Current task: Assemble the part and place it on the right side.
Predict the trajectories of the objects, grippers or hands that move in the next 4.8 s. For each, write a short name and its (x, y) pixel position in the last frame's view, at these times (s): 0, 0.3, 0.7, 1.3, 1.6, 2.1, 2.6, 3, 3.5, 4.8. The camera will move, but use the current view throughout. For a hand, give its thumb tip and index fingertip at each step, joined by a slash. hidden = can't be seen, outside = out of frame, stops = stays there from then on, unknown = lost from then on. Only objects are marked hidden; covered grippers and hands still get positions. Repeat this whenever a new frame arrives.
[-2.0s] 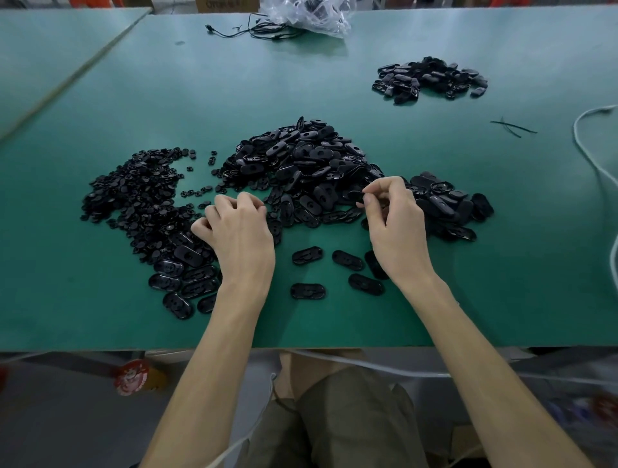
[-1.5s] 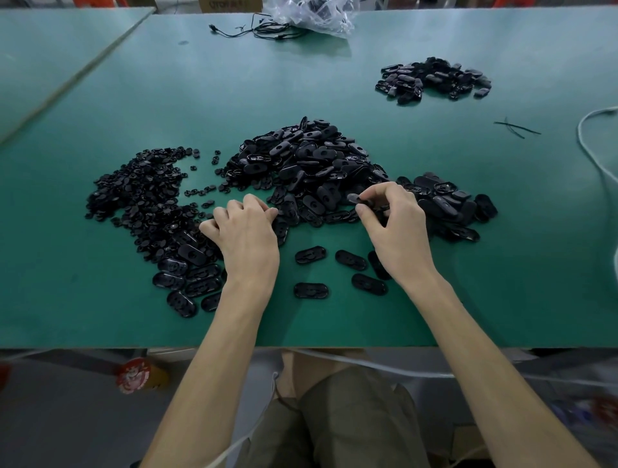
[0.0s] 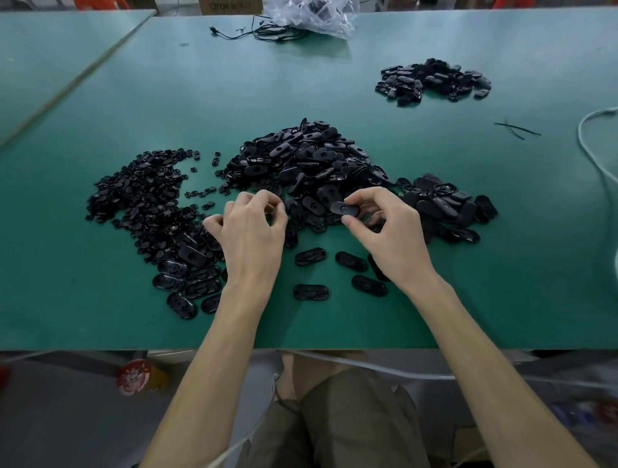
black oval plastic shell: (344, 208) (344, 209) (346, 208) (348, 208) (350, 206) (365, 196) (346, 208) (346, 209) (345, 206) (345, 203)
small black plastic button: hidden hidden hidden (325, 199) (352, 247) (357, 244) (339, 207) hidden hidden hidden
left hand: (275, 199)/(277, 203) (267, 195)/(269, 205) (284, 191)/(285, 194) (319, 200)/(326, 195) (314, 197)/(322, 191) (357, 245)/(357, 239) (327, 204)/(328, 207) (335, 211)/(333, 205) (331, 202)/(334, 194) (336, 208)/(339, 205)
right hand: (347, 219)/(348, 204) (346, 220)/(347, 205) (348, 218)/(348, 203) (348, 217)/(348, 202) (352, 215)/(351, 199) (366, 203)/(369, 190) (352, 216)/(345, 208) (347, 217)/(342, 214) (354, 206)/(347, 211) (354, 207)/(350, 212)

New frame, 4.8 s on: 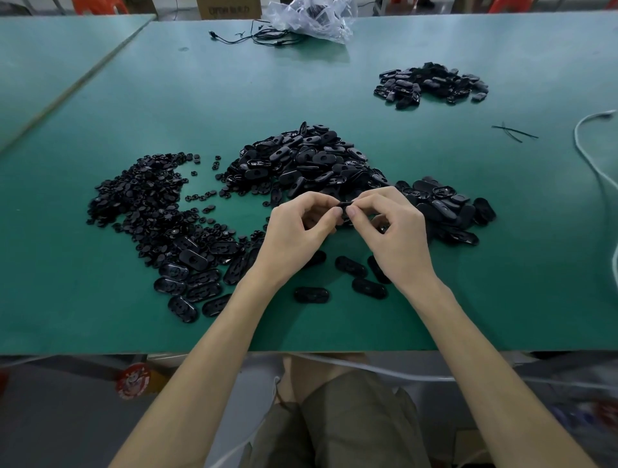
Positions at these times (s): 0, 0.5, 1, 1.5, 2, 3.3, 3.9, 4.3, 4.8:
black oval plastic shell: (345, 206) (345, 203) (344, 207) (342, 209) (342, 209) (341, 210) (338, 212) (332, 214) (341, 206)
left hand: (335, 211)/(338, 208) (330, 213)/(336, 212) (331, 215)/(337, 214) (330, 216)/(336, 215) (335, 218)/(337, 217) (335, 214)/(338, 216) (339, 215)/(342, 218) (334, 220)/(335, 222) (336, 209)/(342, 208)
right hand: (353, 210)/(350, 215) (358, 205)/(354, 210) (353, 209)/(354, 216) (351, 208)/(351, 217) (349, 212)/(352, 220) (353, 211)/(351, 203) (351, 211)/(347, 204) (347, 214)/(344, 208) (354, 207)/(348, 194)

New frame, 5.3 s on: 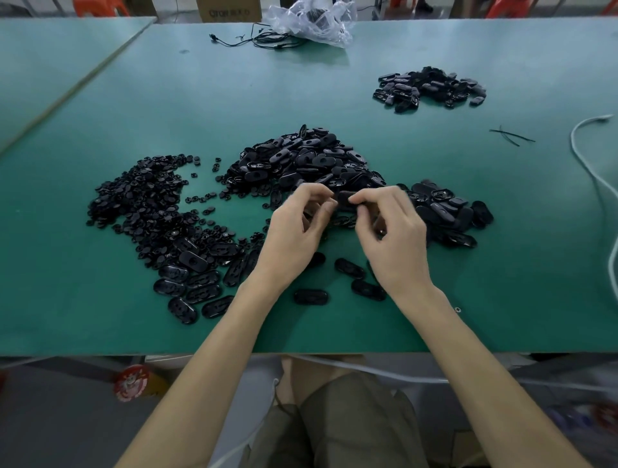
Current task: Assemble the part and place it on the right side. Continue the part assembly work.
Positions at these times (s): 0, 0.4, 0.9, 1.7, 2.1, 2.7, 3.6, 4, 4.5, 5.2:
black oval plastic shell: (347, 199) (418, 211) hidden hidden hidden hidden hidden hidden hidden hidden
black oval plastic shell: hidden hidden hidden (335, 228) (337, 223) (337, 225) (344, 218) stops
left hand: (327, 204)/(330, 197) (279, 216)/(287, 193) (271, 218)/(273, 197) (290, 207)/(291, 198) (255, 180)/(268, 166) (200, 199)/(189, 192) (239, 188)/(243, 179) (260, 193)/(260, 196) (235, 195)/(236, 194) (228, 200)/(234, 196)
right hand: (366, 208)/(356, 199) (409, 209)/(435, 183) (375, 208)/(373, 196) (344, 227)/(341, 228) (347, 222)/(343, 224) (345, 226)/(342, 225) (353, 216)/(347, 210) stops

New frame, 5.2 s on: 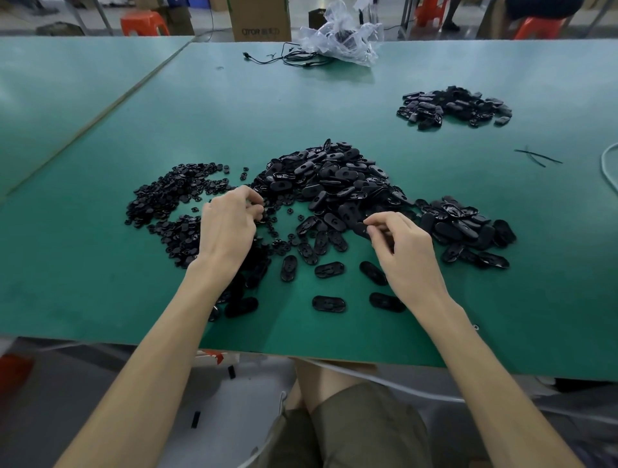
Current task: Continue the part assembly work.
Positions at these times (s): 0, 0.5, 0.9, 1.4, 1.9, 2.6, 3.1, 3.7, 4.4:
black oval plastic shell: (364, 230) (366, 224) (370, 221) (369, 218) (367, 216) (368, 222) (372, 221) (367, 223) (362, 224)
left hand: (254, 205)/(260, 202) (344, 218)/(351, 212) (343, 218)/(346, 212) (345, 215)/(345, 210) (353, 223)/(354, 219) (354, 225)/(355, 220) (357, 228)/(359, 225) (356, 226)/(356, 226) (358, 228)/(347, 226)
right hand: (373, 229)/(366, 225) (378, 229)/(371, 217) (379, 228)/(374, 214) (376, 229)/(373, 211) (373, 228)/(374, 206) (369, 229)/(363, 204) (374, 228)/(378, 215) (369, 233)/(373, 221) (363, 236)/(369, 227)

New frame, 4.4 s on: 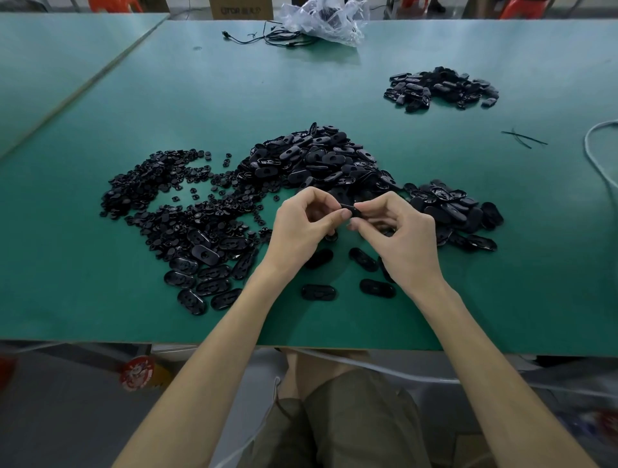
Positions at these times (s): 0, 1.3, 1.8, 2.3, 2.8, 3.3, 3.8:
black oval plastic shell: (351, 210) (336, 201) (348, 209) (343, 212) (338, 214) (341, 213) (344, 213)
left hand: (347, 214)/(336, 213) (344, 208)/(334, 198) (343, 216)/(349, 201) (339, 219)/(348, 208) (337, 221)/(345, 212) (338, 219)/(348, 210) (342, 217)/(349, 206)
right hand: (352, 222)/(358, 213) (357, 214)/(352, 208) (364, 212)/(361, 207) (357, 216)/(355, 213) (353, 220)/(352, 217) (356, 217)/(355, 216) (359, 214)/(358, 211)

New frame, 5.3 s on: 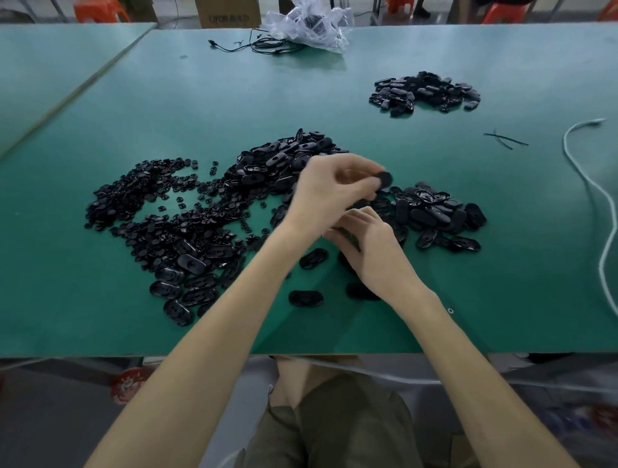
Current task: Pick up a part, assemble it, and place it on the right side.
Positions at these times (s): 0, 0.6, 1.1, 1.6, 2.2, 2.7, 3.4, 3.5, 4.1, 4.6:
black oval plastic shell: hidden hidden (337, 225) (336, 226) (335, 228) (334, 222) (337, 215) (338, 216) (342, 206) (342, 211)
left hand: (371, 187)/(376, 176) (400, 181)/(417, 176) (263, 219)/(241, 208) (265, 212)/(261, 215) (300, 190)/(300, 195) (295, 193)/(295, 193) (304, 203)/(304, 194) (308, 204)/(308, 195) (310, 202)/(312, 198) (326, 214)/(335, 199)
right hand: (330, 230)/(330, 233) (346, 233)/(340, 230) (343, 217)/(337, 221) (343, 217)/(336, 219) (351, 218)/(343, 216) (350, 221)/(342, 217) (352, 219)/(346, 211) (352, 220)/(346, 209) (354, 215)/(349, 196) (347, 223)/(344, 202)

